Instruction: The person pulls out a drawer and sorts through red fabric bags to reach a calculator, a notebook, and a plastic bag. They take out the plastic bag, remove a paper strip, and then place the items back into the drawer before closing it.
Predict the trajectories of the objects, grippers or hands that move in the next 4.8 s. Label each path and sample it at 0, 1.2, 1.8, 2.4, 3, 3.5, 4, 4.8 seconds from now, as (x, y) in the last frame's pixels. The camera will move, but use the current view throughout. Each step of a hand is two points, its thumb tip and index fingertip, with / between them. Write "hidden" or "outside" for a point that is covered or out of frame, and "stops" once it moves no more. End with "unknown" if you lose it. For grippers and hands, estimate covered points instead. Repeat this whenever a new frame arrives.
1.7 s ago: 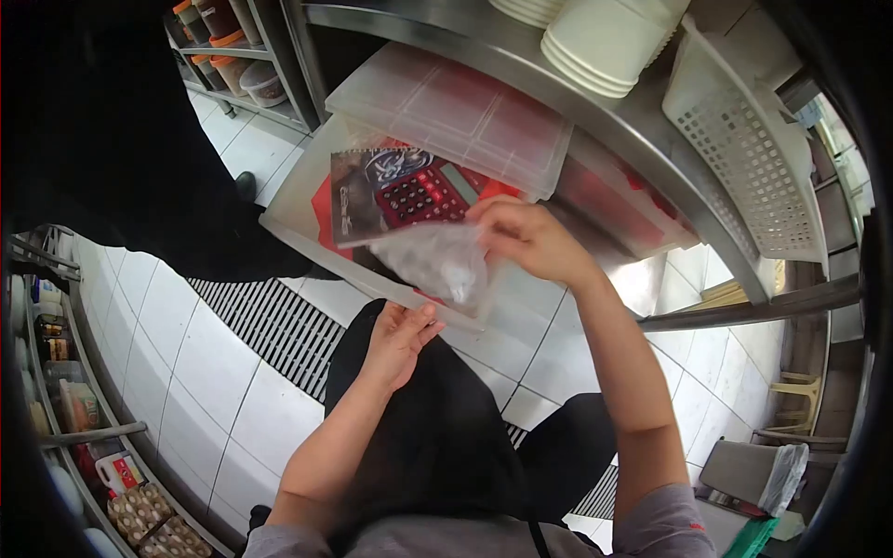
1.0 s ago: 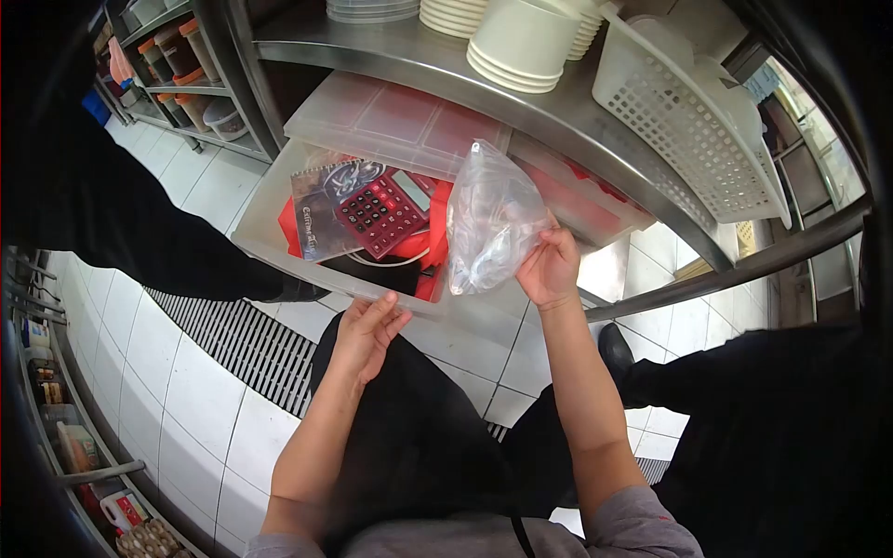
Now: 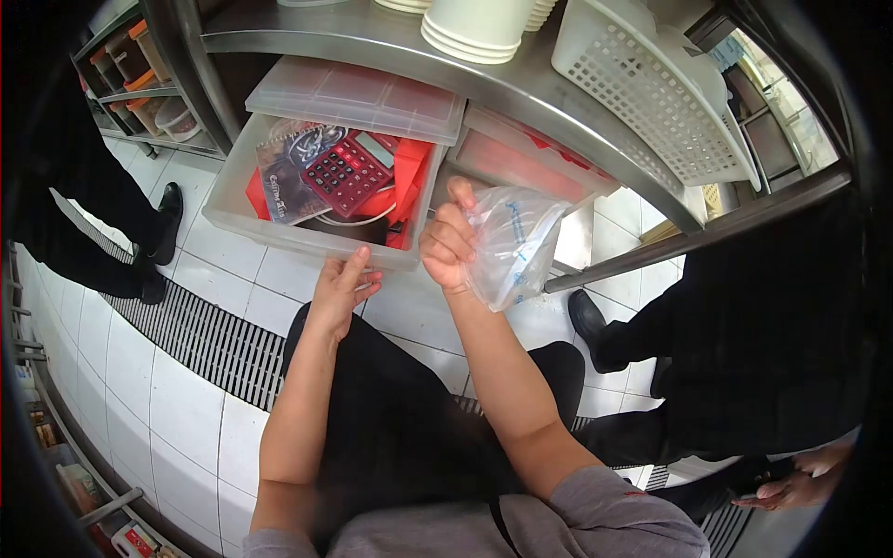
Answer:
translucent plastic drawer bin: (324, 193) (283, 190) (283, 190) (296, 197) (263, 231) (205, 238) (205, 238) (283, 142)
translucent bin lid: (359, 98) (359, 98) (359, 98) (294, 97) (163, 106) stops
clear plastic bag with items: (512, 244) (372, 188) (304, 197) (373, 239) (340, 297) (288, 295) (288, 295) hidden
clear plastic bag with blue print: hidden hidden hidden hidden (257, 171) (246, 109) (255, 151) (460, 138)
left hand: (364, 245)/(365, 251) (361, 268)/(365, 279) (301, 220)/(303, 204) (346, 248)/(352, 242) (315, 317)/(317, 306) (205, 181)/(213, 173) (222, 185)/(232, 180) (267, 170)/(242, 182)
right hand: (476, 201)/(477, 206) (386, 158)/(392, 161) (324, 149)/(328, 147) (334, 140)/(323, 105) (273, 153)/(264, 148) (290, 93)/(298, 93) (308, 121)/(311, 134) (429, 64)/(434, 88)

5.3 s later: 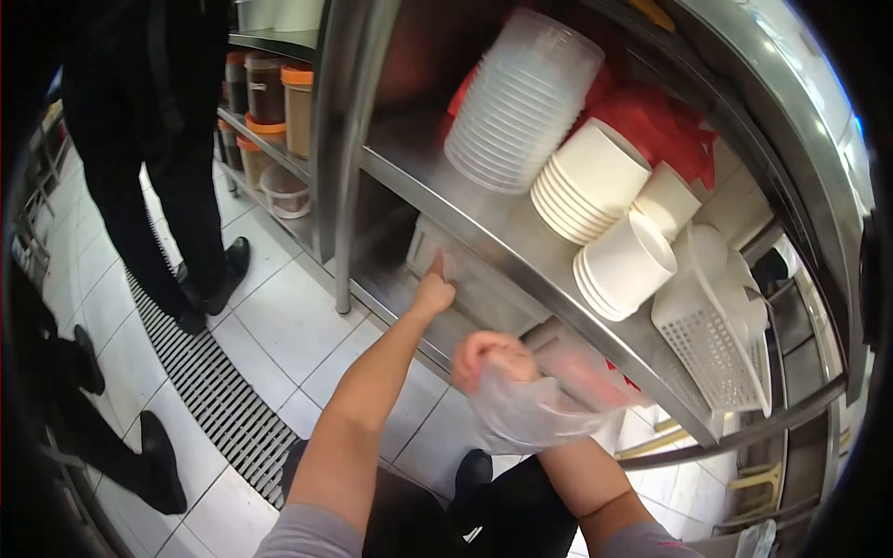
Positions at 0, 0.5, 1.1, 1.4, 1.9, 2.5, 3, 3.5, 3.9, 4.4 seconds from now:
clear plastic bag with blue print: (530, 412) outside hidden hidden hidden hidden hidden hidden hidden hidden
left hand: (454, 282)/(440, 253) (275, 438)/(364, 434) unknown
right hand: (482, 353)/(476, 369) (302, 342)/(284, 337) unknown

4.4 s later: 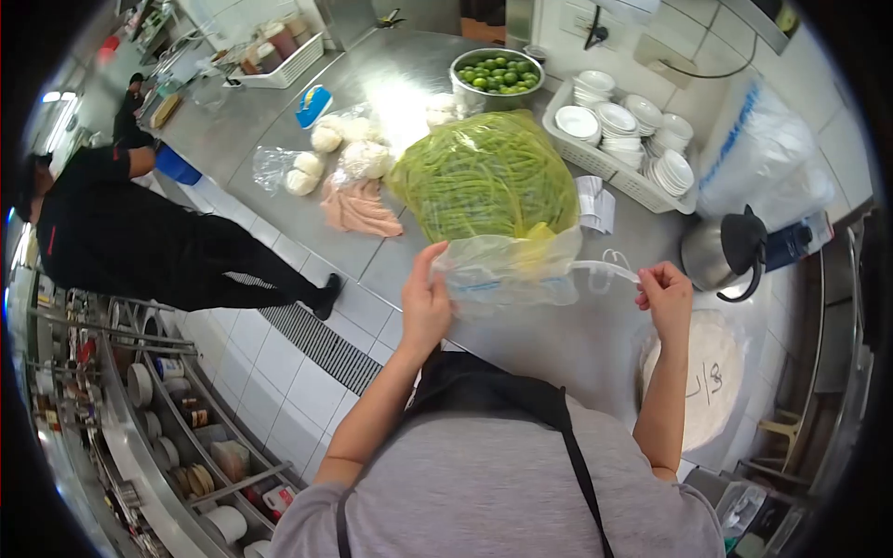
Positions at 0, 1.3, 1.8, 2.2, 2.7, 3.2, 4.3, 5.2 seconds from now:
clear plastic bag with blue print: (509, 272) (621, 314) (621, 314) (621, 314) (621, 314) (621, 314) (663, 311) (595, 349)
white strip with clear shield: (604, 271) (603, 231) (599, 276) (605, 277) (606, 279) (701, 265) (715, 289) hidden
left hand: (443, 275)/(443, 244) (552, 278)/(567, 272) (555, 281)/(562, 261) (567, 294)/(574, 283) (571, 304)/(578, 298) (605, 269)/(614, 256) (645, 294)/(657, 293) (598, 296)/(606, 290)
right hand: (643, 270)/(643, 278) (653, 256)/(654, 262) (628, 271)/(641, 269) (633, 272)/(646, 271) (636, 269)/(647, 268) (736, 266)/(735, 264) (738, 283)/(745, 279) (705, 306)/(687, 282)

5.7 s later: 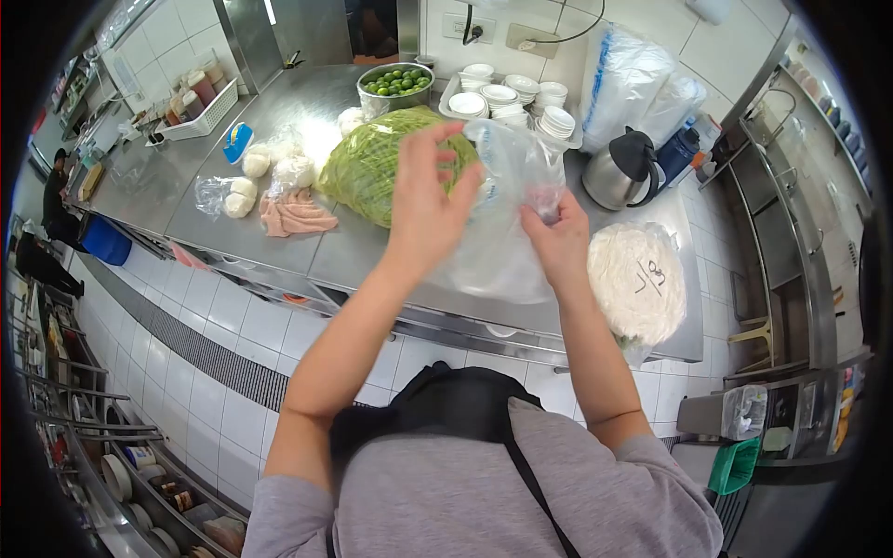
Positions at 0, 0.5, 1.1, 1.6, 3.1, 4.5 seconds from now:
translucent plastic drawer bin: hidden hidden hidden (441, 320) (431, 370) (431, 370)
clear plastic bag with blue print: (505, 209) (395, 414) (451, 413) (456, 328) (476, 413) (444, 413)
left hand: (483, 174)/(472, 149) (393, 379)/(375, 341) (393, 370)/(394, 358) (427, 302)/(429, 293) (445, 404)/(446, 399) (433, 394)/(432, 392)
right hand: (511, 227)/(517, 203) (387, 458)/(390, 398) (453, 388)/(450, 387) (477, 310)/(466, 303) (497, 389)/(491, 394) (443, 380)/(438, 377)

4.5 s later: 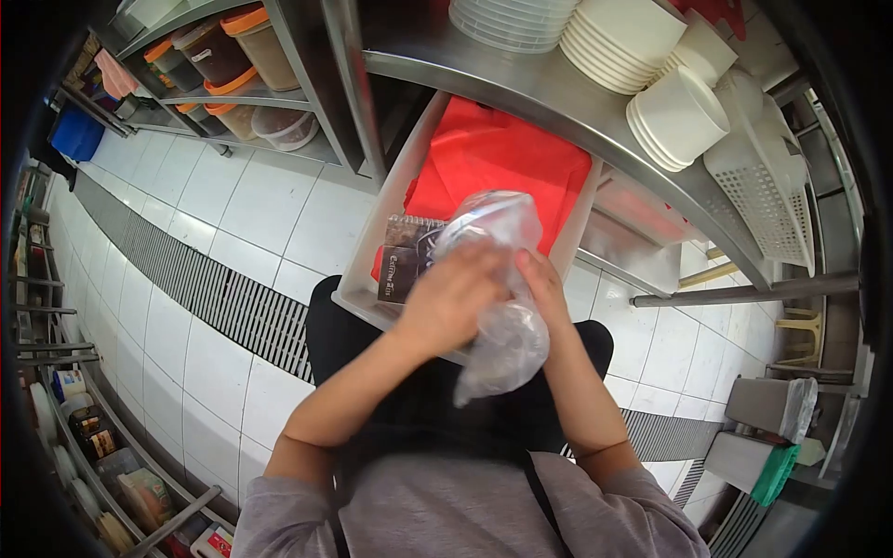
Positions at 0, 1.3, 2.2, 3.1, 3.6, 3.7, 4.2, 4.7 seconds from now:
clear plastic bag with items: (495, 230) (495, 251) (587, 326) (543, 294) (527, 322) (527, 322) (531, 347) (522, 353)
clear plastic bag with blue print: (502, 349) (529, 350) (559, 374) (560, 321) (548, 344) (549, 344) (547, 367) (540, 373)
stack of red fabric bags: (495, 167) (495, 167) (506, 194) (483, 238) (485, 244) (485, 245) (492, 257) (495, 249)
plastic bag with white contents: hidden hidden hidden (449, 198) (471, 194) (471, 193) (438, 216) (457, 207)
left hand: (485, 289)/(484, 281) (450, 257)/(446, 228) (496, 134)/(469, 98) (522, 264)/(526, 244) (460, 192)/(450, 172) (457, 208)/(445, 189) (491, 225)/(458, 200) (480, 224)/(453, 208)
right hand: (518, 252)/(499, 245) (532, 267)/(522, 243) (594, 294)/(573, 310) (539, 257)/(552, 221) (508, 293)/(531, 270) (509, 296)/(531, 270) (511, 325)/(528, 286) (498, 328)/(518, 289)

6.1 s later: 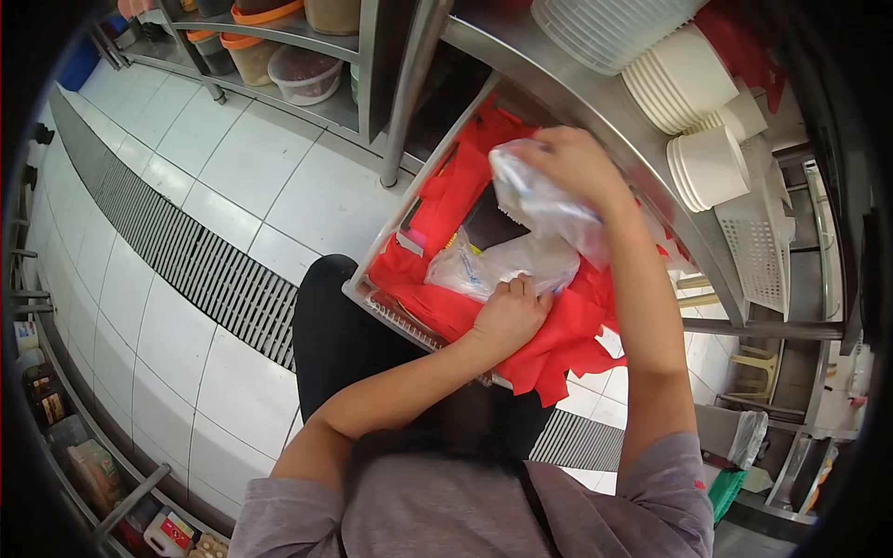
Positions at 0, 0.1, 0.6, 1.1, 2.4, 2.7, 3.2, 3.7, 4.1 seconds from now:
clear plastic bag with items: (523, 174) (503, 155) (495, 131) (495, 131) (495, 131) hidden hidden hidden hidden
clear plastic bag with blue print: (565, 216) (536, 190) (511, 186) (511, 186) (511, 186) hidden hidden hidden hidden
dark spiral notebook: (407, 324) (407, 324) (407, 324) (407, 324) (407, 324) (407, 324) (407, 324) (411, 319) (521, 214)
stack of red fabric bags: (544, 328) (547, 329) (558, 313) (566, 298) (544, 267) (531, 198) (501, 195) (472, 197) (437, 218)
plastic bag with white contents: (502, 265) (503, 263) (506, 258) (504, 249) hidden hidden (554, 218) (530, 231) hidden
left hand: (533, 306)/(533, 292) (531, 307)/(534, 291) (532, 306)/(533, 292) (524, 277)/(523, 270) (497, 217)/(504, 203) (588, 237)/(597, 233) (517, 233)/(523, 239) (465, 178)/(471, 181) (468, 160)/(477, 162)
right hand: (524, 146)/(537, 150) (499, 125)/(511, 130) (636, 230)/(639, 207) (605, 339)/(590, 328) (562, 336)/(567, 310) (399, 246)/(416, 198) (462, 327)/(458, 289) (457, 356)/(459, 324) (584, 232)/(588, 213)

